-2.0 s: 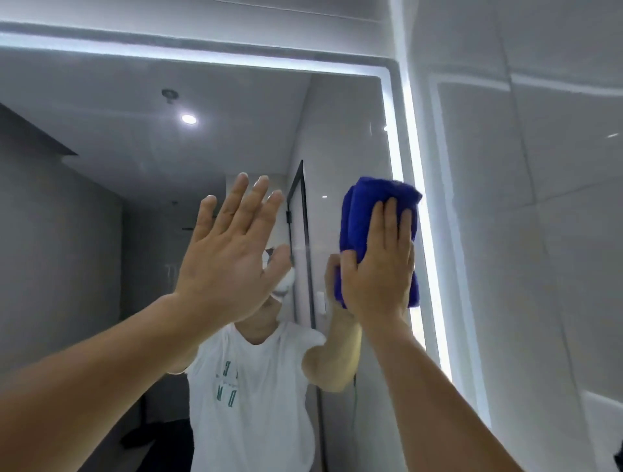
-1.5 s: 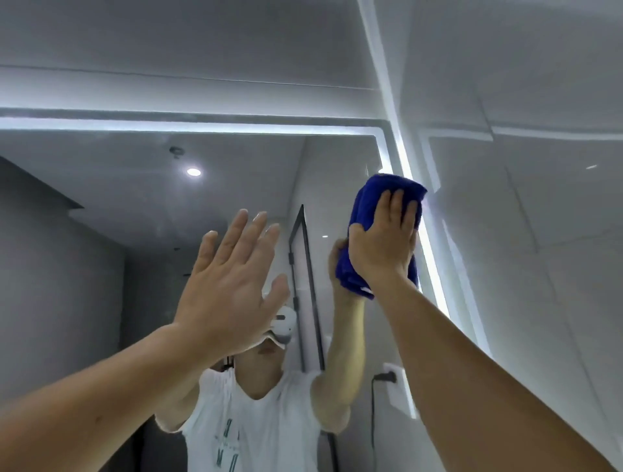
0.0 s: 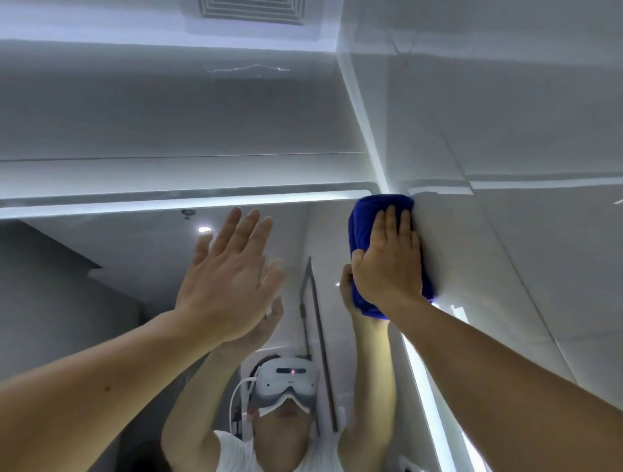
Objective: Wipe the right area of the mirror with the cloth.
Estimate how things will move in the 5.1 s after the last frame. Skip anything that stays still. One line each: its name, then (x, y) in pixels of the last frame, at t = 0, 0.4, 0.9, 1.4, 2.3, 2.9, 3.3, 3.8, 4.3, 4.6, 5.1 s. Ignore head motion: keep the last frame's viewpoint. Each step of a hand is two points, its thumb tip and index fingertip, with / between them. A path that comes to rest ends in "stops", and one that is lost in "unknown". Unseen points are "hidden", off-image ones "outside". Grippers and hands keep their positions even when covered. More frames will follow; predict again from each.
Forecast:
blue cleaning cloth: (390, 253) (299, 212) (327, 225) (336, 260) (279, 222) (205, 255) (204, 250) (201, 246) (184, 230) (195, 289) (226, 223)
left hand: (276, 256)/(266, 207) (240, 251)/(233, 201) (190, 265)/(186, 213) (183, 268)/(178, 211) (121, 274)/(123, 213) (207, 239)/(200, 233) (224, 238)/(186, 201) (227, 240)/(207, 193) (211, 227)/(188, 179) (227, 287)/(205, 230) (253, 218)/(248, 177)
right hand: (362, 249)/(384, 213) (278, 208)/(286, 170) (298, 223)/(314, 182) (321, 270)/(318, 225) (254, 217)/(267, 177) (210, 234)/(192, 216) (285, 213)/(275, 216) (286, 221)/(273, 225) (280, 235)/(288, 198) (269, 230)/(275, 194) (257, 228)/(264, 203)

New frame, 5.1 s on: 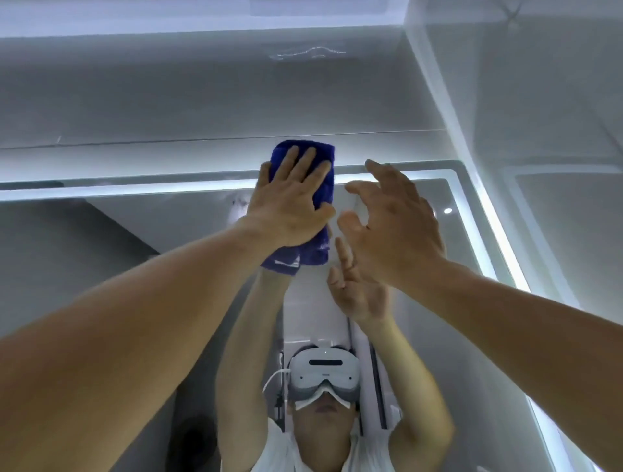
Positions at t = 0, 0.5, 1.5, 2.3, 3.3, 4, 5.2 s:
blue cleaning cloth: (299, 204) (212, 229) outside outside outside outside outside
left hand: (328, 199)/(322, 157) (245, 212)/(211, 172) outside/(297, 466) outside/(328, 449) outside outside outside
right hand: (346, 205)/(347, 181) (347, 216)/(354, 183) (372, 262)/(383, 215) (421, 312)/(430, 259) (444, 452)/(439, 371) outside outside

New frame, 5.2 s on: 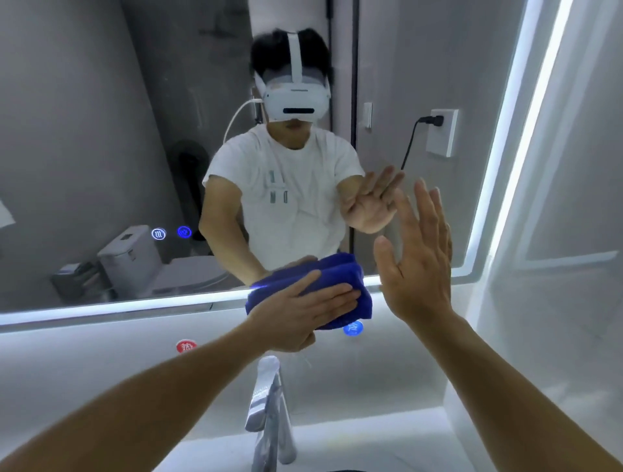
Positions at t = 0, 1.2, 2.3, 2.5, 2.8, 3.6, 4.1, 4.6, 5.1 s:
blue cleaning cloth: (311, 296) (220, 61) (205, 1) (229, 4) outside outside outside outside outside
left hand: (308, 319)/(347, 292) (260, 89)/(253, 9) (263, 44)/outside (258, 56)/outside outside outside outside outside outside
right hand: (387, 236)/(400, 191) (303, 202)/(323, 141) (288, 50)/outside (304, 10)/outside outside outside outside outside outside

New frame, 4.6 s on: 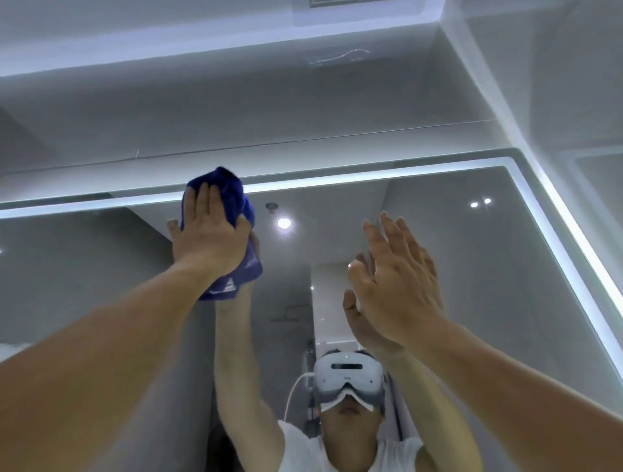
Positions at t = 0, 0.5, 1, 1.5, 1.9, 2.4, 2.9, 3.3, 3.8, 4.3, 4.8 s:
blue cleaning cloth: (221, 232) (350, 207) (205, 233) (220, 312) (223, 281) outside (204, 402) outside outside outside outside
left hand: (238, 213)/(211, 185) (373, 198)/(373, 163) (222, 221)/(202, 188) (236, 333)/(245, 275) (250, 288)/(242, 237) outside (242, 420)/(230, 350) outside outside outside outside
right hand: (355, 261)/(364, 215) (399, 253)/(403, 206) (335, 246)/(345, 200) (305, 299)/(313, 242) (320, 326)/(327, 270) (358, 347)/(365, 284) (331, 399)/(341, 331) (304, 458)/(322, 381) outside/(287, 402) outside/(375, 458) outside

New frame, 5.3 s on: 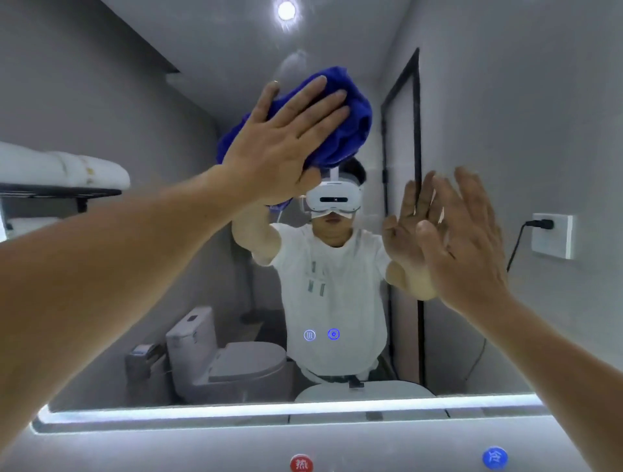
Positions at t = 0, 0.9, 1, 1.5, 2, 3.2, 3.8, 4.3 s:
blue cleaning cloth: (300, 134) (245, 44) (251, 77) (262, 1) outside (244, 240) outside (251, 222)
left hand: (320, 161)/(338, 108) (278, 47)/outside (286, 84)/(264, 21) (292, 3)/outside outside (254, 269)/(282, 227) (281, 8)/outside (261, 255)/(288, 209)
right hand: (426, 221)/(441, 174) (369, 160)/(372, 118) (360, 128)/(370, 78) (339, 33)/outside (326, 4)/outside (326, 146)/(338, 97) (364, 107)/(369, 50) (370, 132)/(375, 80)

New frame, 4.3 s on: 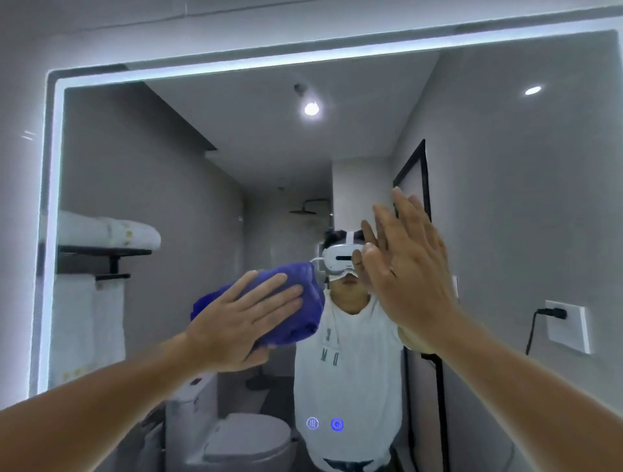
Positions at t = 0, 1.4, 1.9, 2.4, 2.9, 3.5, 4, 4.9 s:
blue cleaning cloth: (265, 307) (233, 461) outside outside (317, 470) outside (371, 450) outside
left hand: (271, 338)/(300, 297) outside/(270, 451) outside outside outside/(359, 460) outside outside/(400, 431) outside
right hand: (371, 245)/(376, 201) (355, 468)/(374, 415) outside/(438, 420) (414, 459)/(429, 404) outside/(456, 428) outside/(493, 446) outside/(483, 436) outside/(518, 454)

